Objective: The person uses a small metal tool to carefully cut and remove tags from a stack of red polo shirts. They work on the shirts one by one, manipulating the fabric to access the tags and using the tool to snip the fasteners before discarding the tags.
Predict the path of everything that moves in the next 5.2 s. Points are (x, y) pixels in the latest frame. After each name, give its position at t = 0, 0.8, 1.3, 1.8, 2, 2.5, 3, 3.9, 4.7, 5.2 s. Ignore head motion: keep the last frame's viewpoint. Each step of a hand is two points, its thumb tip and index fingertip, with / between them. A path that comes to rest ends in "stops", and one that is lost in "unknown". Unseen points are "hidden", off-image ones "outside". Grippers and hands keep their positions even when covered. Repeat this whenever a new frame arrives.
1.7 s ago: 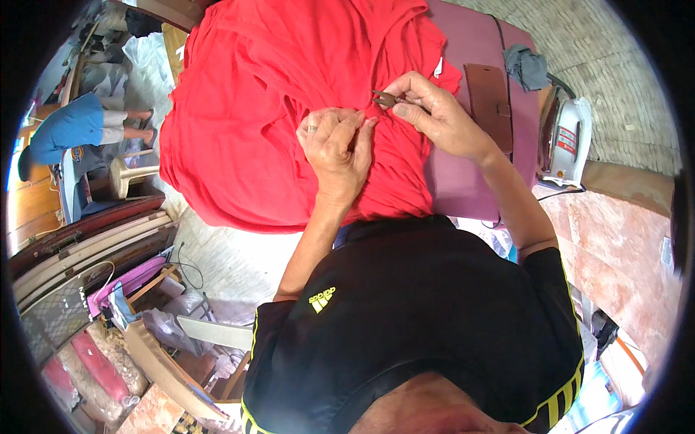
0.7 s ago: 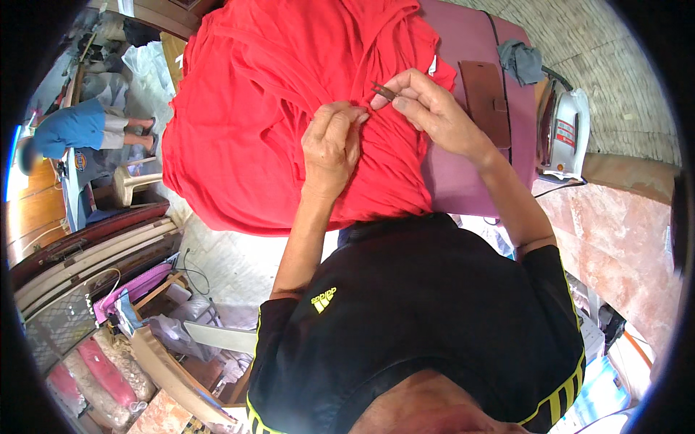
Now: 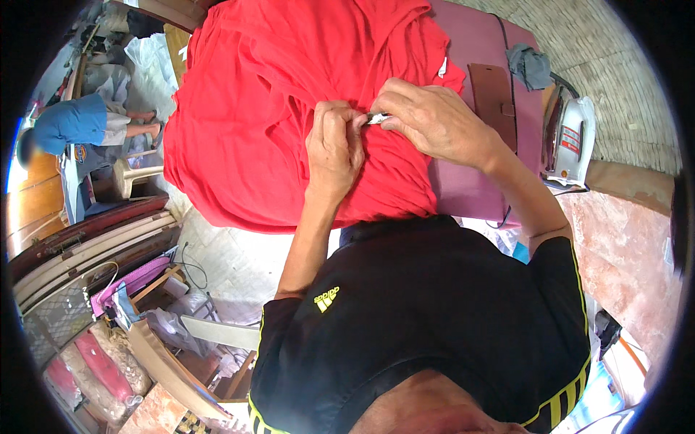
small metal thread snips: (382, 118) (381, 118) (380, 117) (381, 116) (381, 116) (422, 96) (426, 82) (432, 83) (393, 108) (408, 102)
red polo shirt: (323, 103) (320, 105) (320, 105) (321, 106) (318, 106) (319, 103) (324, 95) (339, 96) (331, 94) (331, 94)
left hand: (359, 115)/(353, 116) (364, 117)/(357, 117) (363, 118)/(356, 116) (360, 116)/(352, 117) (356, 116)/(348, 119) (305, 178)/(305, 187) (373, 133)/(385, 76) (380, 112)/(384, 99) (351, 100)/(351, 108) (370, 120)/(370, 113)
right hand: (387, 125)/(383, 112) (387, 126)/(386, 115) (387, 122)/(386, 111) (389, 121)/(387, 112) (389, 120)/(388, 111) (410, 121)/(401, 99) (409, 93)/(411, 90) (413, 87)/(406, 76) (399, 116)/(394, 103) (408, 110)/(402, 99)

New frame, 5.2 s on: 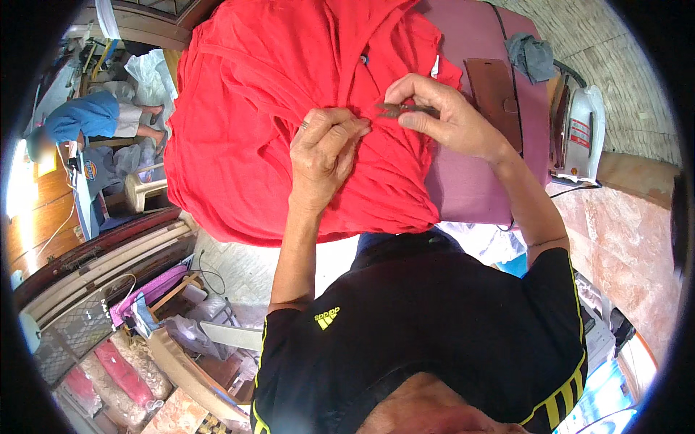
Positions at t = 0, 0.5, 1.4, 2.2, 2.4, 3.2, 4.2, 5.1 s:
small metal thread snips: (400, 110) (382, 125) (411, 99) (429, 107) (429, 109) (453, 108) (420, 104) (420, 150)
red polo shirt: (319, 109) (322, 111) (332, 112) (328, 113) (321, 111) (316, 117) (313, 126) (321, 128)
left hand: (362, 132)/(360, 126) (355, 134)/(359, 130) (375, 147)/(372, 144) (389, 138)/(389, 130) (359, 138)/(359, 141) (351, 133)/(348, 108) (402, 163)/(385, 150) (387, 158)/(385, 147)
right hand: (400, 118)/(393, 107) (389, 131)/(384, 119) (414, 105)/(399, 96) (415, 115)/(403, 98) (418, 119)/(404, 99) (418, 104)/(412, 83) (402, 120)/(398, 95) (421, 163)/(420, 142)

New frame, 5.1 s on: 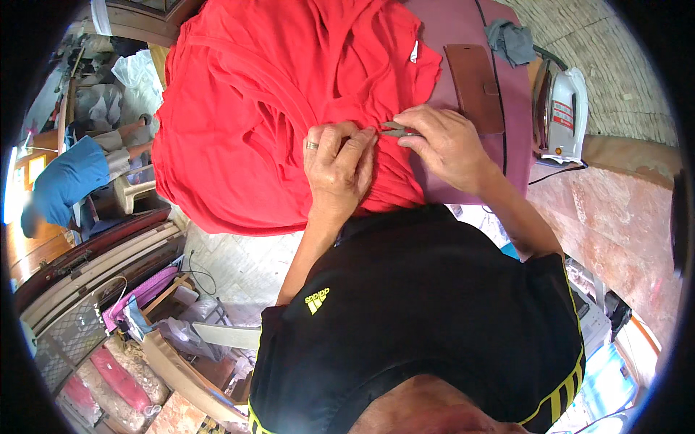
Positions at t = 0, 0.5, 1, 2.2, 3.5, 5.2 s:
small metal thread snips: (400, 130) (387, 138) (443, 99) (404, 122) (404, 109) (379, 181)
red polo shirt: (302, 112) (301, 113) (296, 112) (305, 97) (290, 101) (299, 111)
left hand: (368, 141)/(365, 129) (361, 138)/(364, 133) (333, 201)/(326, 181) (345, 118)/(347, 109) (361, 131)/(354, 102) (309, 128)/(310, 110)
right hand: (401, 143)/(400, 123) (392, 149)/(388, 131) (421, 116)/(406, 88) (397, 130)/(388, 108) (403, 113)/(381, 103) (364, 182)/(364, 174)

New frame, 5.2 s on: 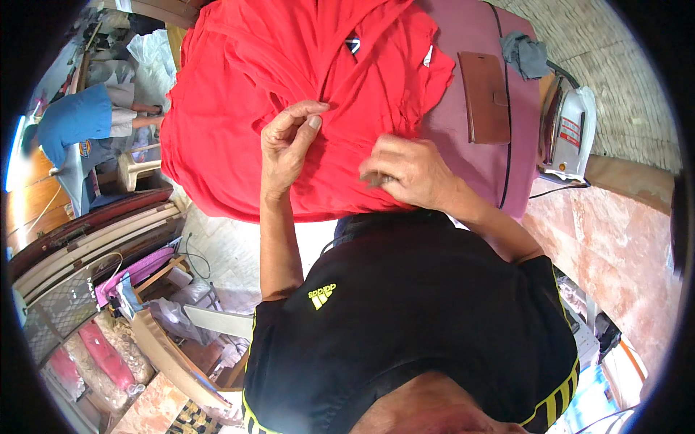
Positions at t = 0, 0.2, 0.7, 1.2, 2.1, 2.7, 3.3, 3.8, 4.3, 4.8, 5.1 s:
small metal thread snips: (382, 178) (414, 131) (469, 136) (362, 102) (392, 88) (391, 82) (374, 76) (369, 175) (326, 166) (324, 173) (325, 175)
red polo shirt: (309, 103) (305, 105) (297, 101) (285, 111) (283, 121) (283, 134) (287, 105) (305, 97) (321, 80) stops
left hand: (318, 120)/(321, 102) (313, 124)/(313, 107) (319, 121)/(311, 101) (314, 126)/(320, 85) (287, 218)/(285, 217) (294, 237)/(287, 236) (343, 126)/(331, 80) (329, 128)/(323, 119) (375, 21)/outside (206, 42)/(199, 17) (369, 25)/(407, 24)
right hand: (367, 178)/(368, 170) (379, 137)/(390, 116) (445, 135)/(457, 135) (350, 105)/(340, 87) (367, 95)/(368, 89) (367, 92)/(368, 87) (349, 90)/(345, 83) (357, 177)/(354, 162) (333, 160)/(326, 144) (334, 166)/(322, 146) (335, 168)/(325, 148)

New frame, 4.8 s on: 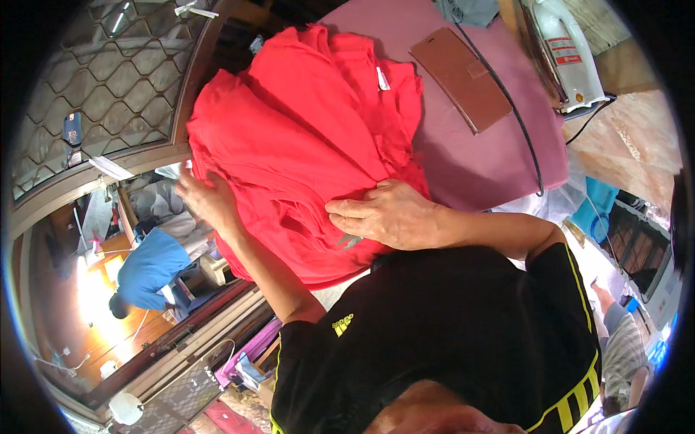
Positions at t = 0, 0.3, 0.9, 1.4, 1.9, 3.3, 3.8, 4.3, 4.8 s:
small metal thread snips: (352, 239) (354, 240) (423, 149) (420, 130) (400, 141) (372, 126) (402, 99) (445, 96) (374, 162)
red polo shirt: (308, 158) (310, 160) (320, 159) (324, 160) (320, 165) (305, 186) (307, 192) (316, 174) (294, 193)
left hand: (208, 169)/(188, 155) (315, 86)/(345, 61) (286, 100)/(296, 79) (321, 135)/(330, 130) (298, 171)/(304, 166) (319, 194)/(311, 188) (348, 112)/(341, 101) (348, 205)/(342, 193) (347, 201)/(341, 172)
right hand: (358, 228)/(340, 217) (359, 230)/(344, 217) (397, 155)/(393, 133) (390, 131)/(389, 124) (375, 146)/(361, 128) (373, 144)/(360, 139) (401, 126)/(393, 125) (434, 114)/(423, 110) (366, 187)/(357, 179)

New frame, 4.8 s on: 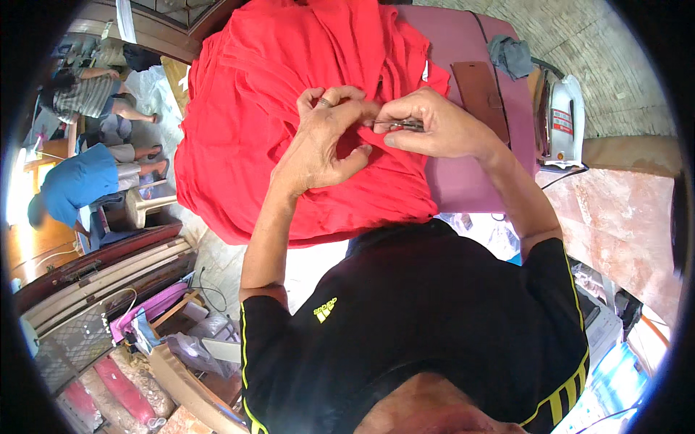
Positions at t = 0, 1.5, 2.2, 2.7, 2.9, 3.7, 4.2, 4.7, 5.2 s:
small metal thread snips: (405, 125) (383, 144) (382, 126) (384, 127) (376, 127) (375, 111) (379, 108) (387, 136) (375, 139)
red polo shirt: (315, 119) (314, 131) (305, 130) (301, 133) (301, 134) (308, 129) (313, 132) stops
left hand: (366, 147)/(376, 118) (351, 150)/(344, 151) (345, 140)/(338, 134) (350, 133)/(349, 129) (348, 135)/(347, 128) (365, 207)/(362, 202) (372, 144)/(367, 130) (350, 142)/(348, 138) (348, 142)/(348, 138)
right hand: (388, 142)/(380, 133) (391, 151)/(381, 137) (385, 133)/(374, 124) (386, 135)/(381, 124) (380, 135)/(379, 123) (382, 112)/(369, 109) (382, 110)/(372, 106) (395, 143)/(383, 131) (379, 145)/(375, 132)

